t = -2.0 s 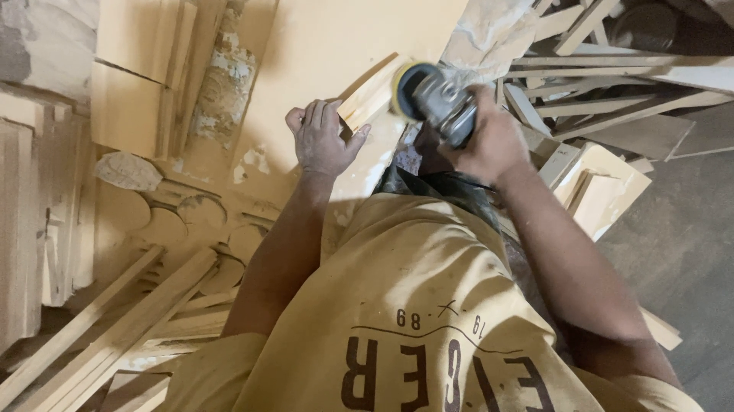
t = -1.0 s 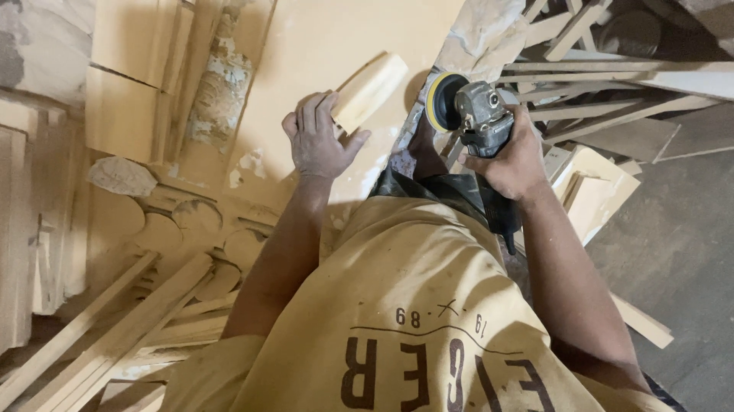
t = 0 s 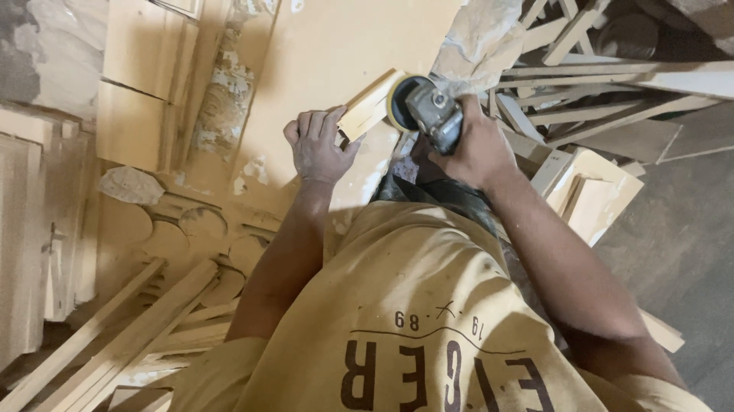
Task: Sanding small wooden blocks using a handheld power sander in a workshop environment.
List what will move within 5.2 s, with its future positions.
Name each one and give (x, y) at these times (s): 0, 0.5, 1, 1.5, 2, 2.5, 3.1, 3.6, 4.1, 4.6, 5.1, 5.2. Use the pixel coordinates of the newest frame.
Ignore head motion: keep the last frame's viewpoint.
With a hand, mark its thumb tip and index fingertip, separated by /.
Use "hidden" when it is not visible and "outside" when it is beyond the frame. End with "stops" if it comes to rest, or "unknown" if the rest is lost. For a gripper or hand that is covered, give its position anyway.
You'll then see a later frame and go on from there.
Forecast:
small wooden block: (369, 105) (378, 100) (398, 62) (333, 54) (344, 68) (398, 88) (436, 81) (425, 91) stops
handheld power sander with yellow disc: (430, 112) (509, 148) (538, 167) (534, 188) (532, 183) (535, 183) (537, 180) (500, 158) (461, 146) (472, 143) (464, 144) (468, 148)
left hand: (353, 137)/(344, 110) (386, 125)/(368, 80) (413, 84)/(393, 46) (335, 88)/(316, 46) (343, 94)/(331, 60) (393, 102)/(398, 76) (440, 104)/(444, 65) (444, 46)/(418, 61) (443, 39)/(420, 53) stops
right hand: (428, 153)/(456, 108) (486, 179)/(525, 144) (512, 195)/(555, 170) (513, 210)/(547, 187) (511, 207)/(545, 184) (512, 209)/(549, 185) (516, 201)/(548, 179) (489, 174)/(502, 148) (453, 168)/(461, 141) (462, 159)/(472, 133) (452, 164)/(466, 134) (461, 167)/(468, 140)

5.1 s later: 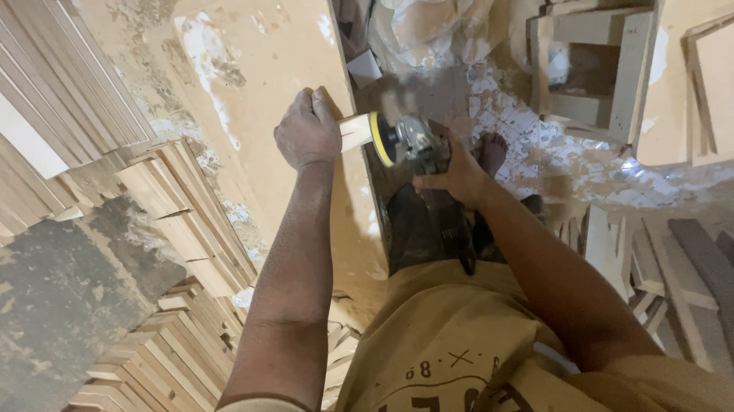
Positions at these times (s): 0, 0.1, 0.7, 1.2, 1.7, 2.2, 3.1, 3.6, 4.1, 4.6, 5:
small wooden block: (347, 133) (347, 133) (348, 131) (349, 135) (348, 134) (350, 134) (349, 152) (326, 188) (347, 192) (334, 202) (336, 200)
handheld power sander with yellow disc: (422, 149) (424, 154) (425, 145) (435, 150) (426, 150) (435, 148) (579, 129) (543, 110) (455, 132) (350, 215) (343, 219)
left hand: (318, 92)/(318, 114) (319, 92)/(318, 113) (318, 88)/(319, 111) (315, 94)/(318, 117) (315, 94)/(319, 116) (315, 94)/(320, 114) (369, 166)/(338, 137) (335, 198)/(295, 181) (349, 216)/(322, 201) (338, 219)/(316, 215) (342, 214)/(321, 211)
right hand: (409, 185)/(428, 129) (411, 189)/(433, 135) (417, 178)/(427, 134) (424, 181)/(430, 155) (416, 184)/(442, 131) (428, 175)/(451, 130) (544, 164)/(582, 124) (505, 147)/(536, 114) (441, 181)/(483, 111) (382, 250)/(363, 202) (379, 252)/(356, 205)

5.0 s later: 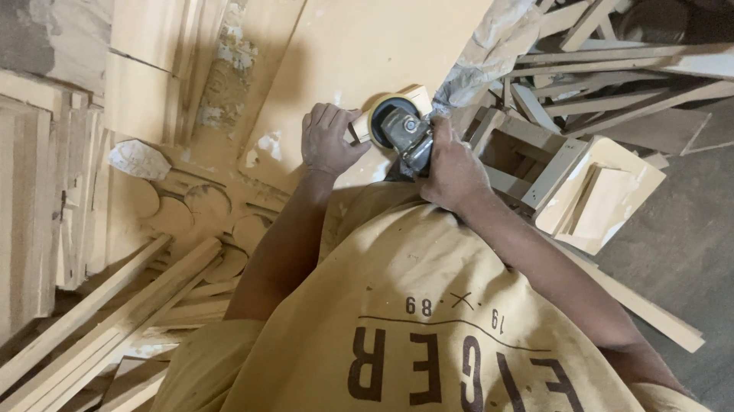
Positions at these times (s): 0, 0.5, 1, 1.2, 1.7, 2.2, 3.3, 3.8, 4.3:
small wooden block: (378, 117) (380, 118) (382, 116) (379, 116) (380, 116) (391, 109) (391, 103) (385, 91) (380, 93)
handheld power sander with yellow disc: (406, 133) (428, 116) (415, 132) (417, 126) (419, 125) (497, 150) (486, 125) (481, 123) (413, 124)
left hand: (367, 135)/(357, 117) (367, 136)/(358, 117) (366, 135)/(358, 116) (366, 134)/(357, 116) (370, 133)/(358, 116) (369, 138)/(361, 106) (381, 133)/(364, 98) (372, 112)/(351, 80) (365, 125)/(353, 92)
right hand: (419, 180)/(434, 128) (430, 161)/(457, 113) (424, 181)/(444, 126) (426, 176)/(448, 123) (430, 173)/(449, 120) (485, 186)/(520, 146) (472, 162)/(507, 122) (464, 163)/(502, 121) (421, 170)/(437, 118)

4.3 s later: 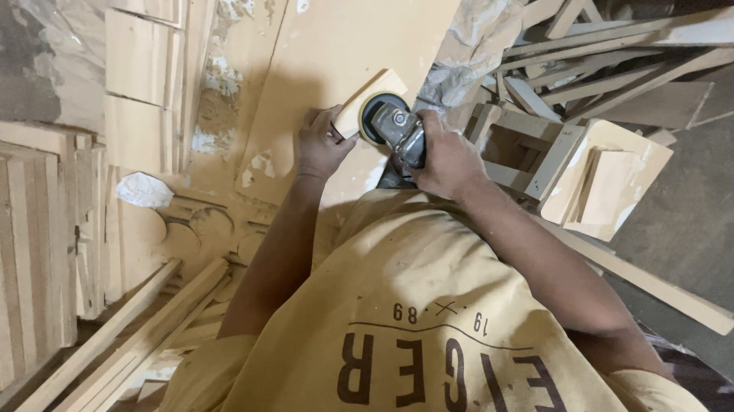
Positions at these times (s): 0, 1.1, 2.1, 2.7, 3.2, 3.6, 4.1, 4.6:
small wooden block: (365, 102) (359, 108) (358, 104) (349, 108) (366, 104) stops
handheld power sander with yellow disc: (397, 128) (397, 101) (399, 115) (412, 105) (446, 123) (420, 116) (434, 115) (412, 104)
left hand: (354, 135)/(338, 104) (354, 129)/(336, 115) (359, 136)/(330, 122) (343, 137)/(335, 107) (357, 130)/(337, 112) (361, 135)/(345, 107) (357, 129)/(340, 96) (357, 136)/(344, 100)
right hand: (410, 172)/(419, 119) (400, 145)/(421, 96) (422, 161)/(429, 108) (417, 153)/(436, 97) (441, 165)/(469, 117) (430, 160)/(448, 111) (435, 157)/(455, 111) (422, 145)/(439, 96)

